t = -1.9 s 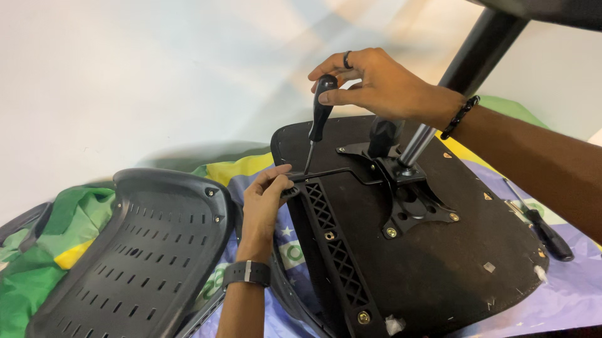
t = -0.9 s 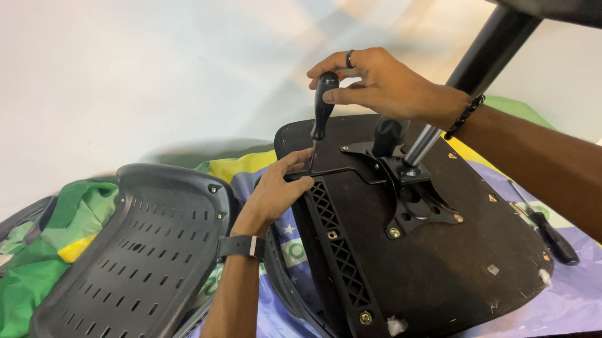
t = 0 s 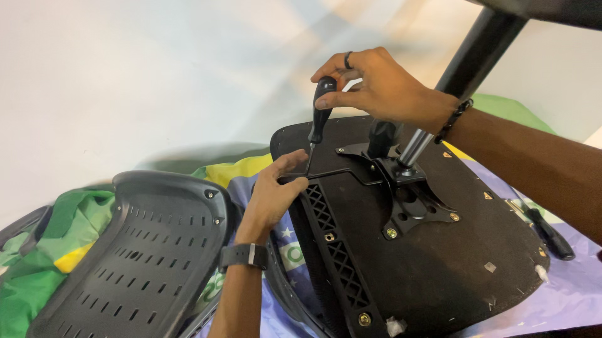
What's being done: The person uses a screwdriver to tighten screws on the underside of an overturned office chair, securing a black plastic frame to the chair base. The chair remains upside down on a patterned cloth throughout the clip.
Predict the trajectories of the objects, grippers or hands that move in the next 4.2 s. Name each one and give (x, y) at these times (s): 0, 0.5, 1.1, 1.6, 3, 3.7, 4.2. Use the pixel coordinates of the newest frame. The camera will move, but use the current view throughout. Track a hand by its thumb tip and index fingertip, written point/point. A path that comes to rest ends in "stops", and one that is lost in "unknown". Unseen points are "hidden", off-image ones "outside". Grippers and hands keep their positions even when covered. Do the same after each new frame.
black-handled screwdriver: (318, 125) (321, 132) (316, 130) (320, 139) (321, 138) (318, 133) (319, 139)
left hand: (303, 182)/(302, 153) (298, 183)/(284, 175) (295, 184)/(292, 183) (297, 187)/(279, 178) (297, 188)/(273, 178) stops
right hand: (321, 106)/(315, 82) (315, 133)/(325, 112) (324, 143)/(323, 117) (323, 142)/(340, 126) (320, 148)/(338, 133) (330, 143)/(323, 129) (333, 152)/(335, 136)

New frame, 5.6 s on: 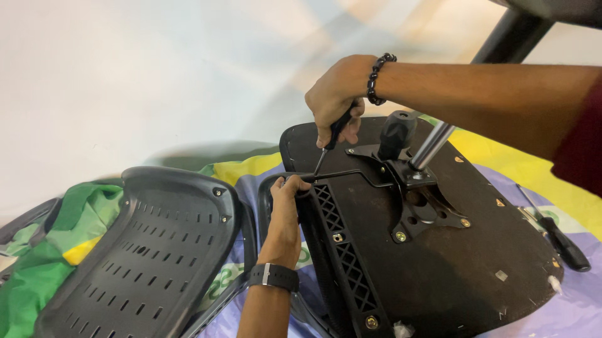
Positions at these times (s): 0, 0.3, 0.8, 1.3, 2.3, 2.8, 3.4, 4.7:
left hand: (307, 186)/(282, 178) (306, 186)/(283, 177) (307, 186)/(281, 179) (308, 185)/(283, 177) (308, 185)/(285, 178) (305, 185)/(300, 183) (305, 184)/(297, 179) (306, 187)/(300, 182)
right hand: (325, 150)/(349, 139) (344, 146)/(344, 131) (329, 150)/(349, 139) (341, 146)/(350, 135) (336, 150)/(351, 137) (320, 153)/(347, 137) (334, 150)/(330, 136) (328, 157)/(350, 130)

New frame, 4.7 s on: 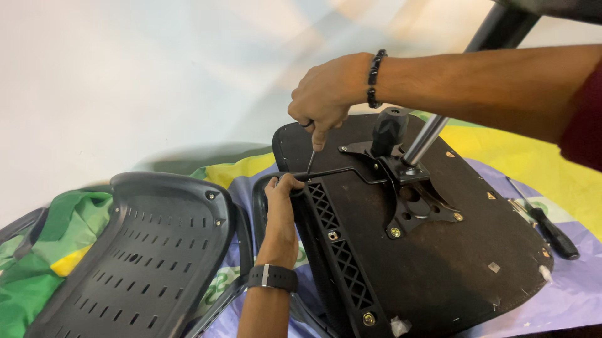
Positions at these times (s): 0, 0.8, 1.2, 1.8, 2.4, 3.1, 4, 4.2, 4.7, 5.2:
black-handled screwdriver: (317, 139) (318, 138) (318, 138) (312, 144) (316, 141) (317, 146) (467, 213) (495, 240) (577, 218) (544, 208)
left hand: (300, 185)/(294, 181) (301, 184)/(293, 178) (302, 183)/(286, 177) (300, 183)/(289, 178) (300, 184)/(295, 180) (298, 183)/(294, 183) (372, 240)/(313, 222) (373, 239)/(316, 223) (370, 253)/(306, 225) (371, 243)/(307, 215)
right hand: (322, 154)/(343, 127) (325, 153)/(340, 133) (327, 153)/(345, 130) (316, 158)/(334, 127) (325, 158)/(326, 130) (315, 163)/(339, 133) (457, 213)/(467, 227) (492, 244)/(505, 257) (563, 229)/(582, 224) (537, 219)/(545, 208)

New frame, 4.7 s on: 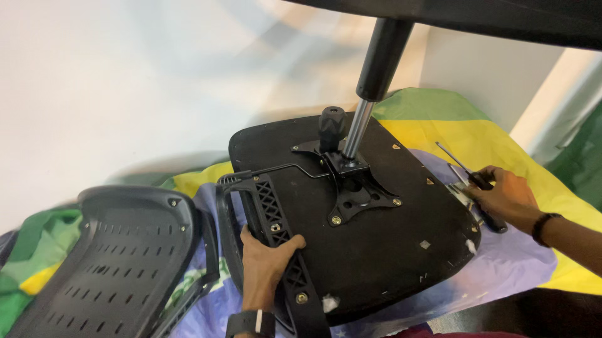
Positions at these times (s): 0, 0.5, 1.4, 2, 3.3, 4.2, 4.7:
black-handled screwdriver: (473, 177) (454, 173) (471, 152) (332, 183) (296, 196) (306, 193) (328, 170)
brass screw: hidden hidden hidden (305, 219) (271, 233) (272, 233) (271, 228)
left hand: (301, 242)/(243, 229) (301, 233)/(242, 219) (311, 237)/(250, 234) (294, 240)/(237, 236) (278, 237)/(264, 230) stops
right hand: (464, 188)/(479, 181) (450, 184)/(455, 174) (452, 162)/(461, 162) (313, 206)/(324, 197) (277, 226)/(292, 211) (287, 213)/(298, 206) (327, 180)/(316, 174)

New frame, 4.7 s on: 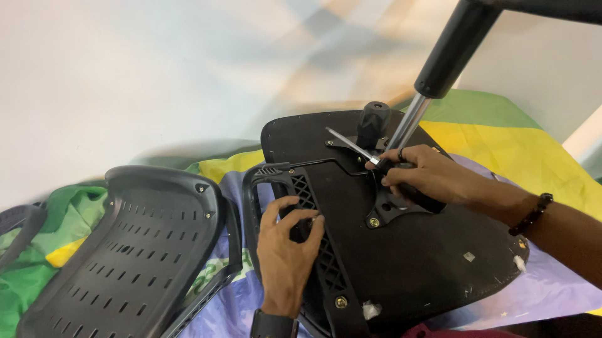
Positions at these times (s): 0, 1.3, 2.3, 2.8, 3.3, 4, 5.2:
black-handled screwdriver: (385, 169) (353, 172) (335, 170) (330, 169) (331, 160) (322, 167) (323, 166)
right hand: (382, 179)/(371, 171) (356, 177)/(355, 154) (322, 160)/(340, 149) (329, 160)/(341, 147) (333, 169)/(330, 151) (333, 175)/(316, 161) (328, 175)/(330, 147)

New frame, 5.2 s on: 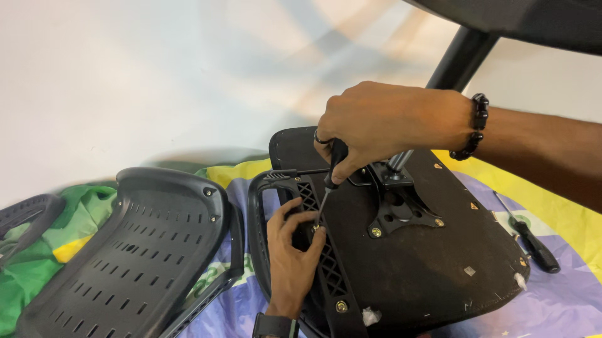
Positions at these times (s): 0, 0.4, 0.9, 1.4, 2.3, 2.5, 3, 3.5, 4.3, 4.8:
left hand: (323, 233)/(319, 225) (322, 231)/(316, 227) (327, 236)/(282, 208) (327, 234)/(278, 224) (326, 235)/(293, 239) (328, 238)/(307, 242) (328, 241)/(312, 240) (334, 234)/(284, 226) (327, 229)/(321, 219) (324, 230)/(320, 219)
right hand: (337, 185)/(340, 159) (337, 183)/(341, 158) (337, 191)/(332, 166) (340, 188)/(337, 166) (334, 186)/(333, 167) (329, 185)/(324, 165) (327, 184)/(351, 171) (339, 190)/(363, 170) (336, 190)/(344, 170) (343, 188)/(328, 170)

